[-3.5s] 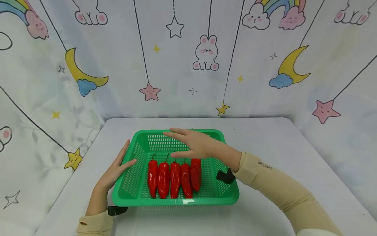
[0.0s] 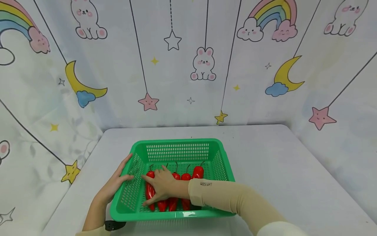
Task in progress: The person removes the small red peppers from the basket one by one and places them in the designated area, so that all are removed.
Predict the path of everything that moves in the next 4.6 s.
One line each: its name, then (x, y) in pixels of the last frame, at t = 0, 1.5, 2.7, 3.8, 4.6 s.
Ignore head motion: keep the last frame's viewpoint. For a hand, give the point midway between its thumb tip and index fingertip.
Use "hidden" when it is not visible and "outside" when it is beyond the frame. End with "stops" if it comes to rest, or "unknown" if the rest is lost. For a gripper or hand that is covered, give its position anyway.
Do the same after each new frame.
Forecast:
red pepper: (150, 190) (152, 180) (160, 173) (185, 161) (205, 160)
right hand: (142, 191) (146, 181) (153, 174) (178, 161) (199, 159)

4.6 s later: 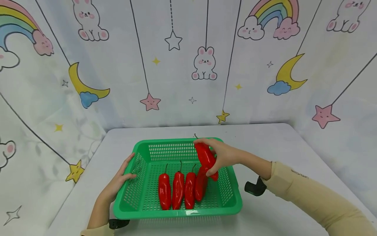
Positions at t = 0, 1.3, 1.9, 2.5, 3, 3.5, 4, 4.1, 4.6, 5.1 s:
red pepper: (206, 159) (228, 159) (237, 158) (241, 160) (244, 162) (242, 168) (240, 171) (240, 171) (240, 173) (241, 174)
right hand: (200, 158) (223, 156) (232, 156) unknown

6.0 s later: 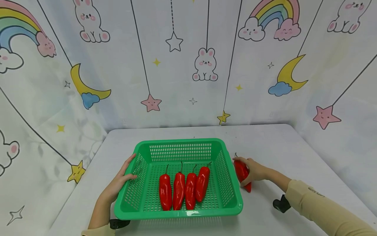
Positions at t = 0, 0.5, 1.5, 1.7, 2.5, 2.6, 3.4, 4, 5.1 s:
right hand: (239, 173) (238, 171) (243, 159) (241, 154) (226, 145) (223, 145) (204, 145) (188, 148) (169, 155)

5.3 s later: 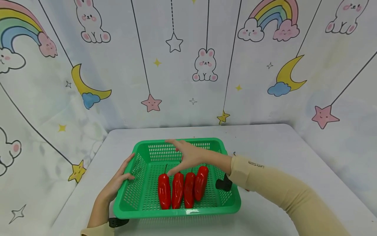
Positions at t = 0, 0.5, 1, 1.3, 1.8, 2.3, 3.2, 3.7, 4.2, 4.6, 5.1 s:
red pepper: (164, 191) (164, 191) (164, 191) (164, 191) (164, 191) (164, 191) (161, 192) (160, 192) (160, 191) (159, 187) (160, 182)
right hand: (167, 157) (163, 163) (159, 168) (159, 171) (157, 177) (155, 184) (153, 192) (154, 194) (153, 192) (151, 186) (151, 182)

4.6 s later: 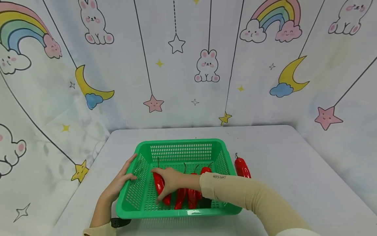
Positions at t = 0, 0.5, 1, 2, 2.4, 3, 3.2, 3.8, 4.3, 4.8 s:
red pepper: (161, 187) (162, 182) (166, 176) (180, 166) (188, 162) (201, 160) (204, 159) (216, 157) (229, 156) (237, 156)
right hand: (153, 186) (153, 182) (158, 177) (172, 166) (179, 162) (192, 159) (196, 157) (209, 154) (221, 153) (231, 154)

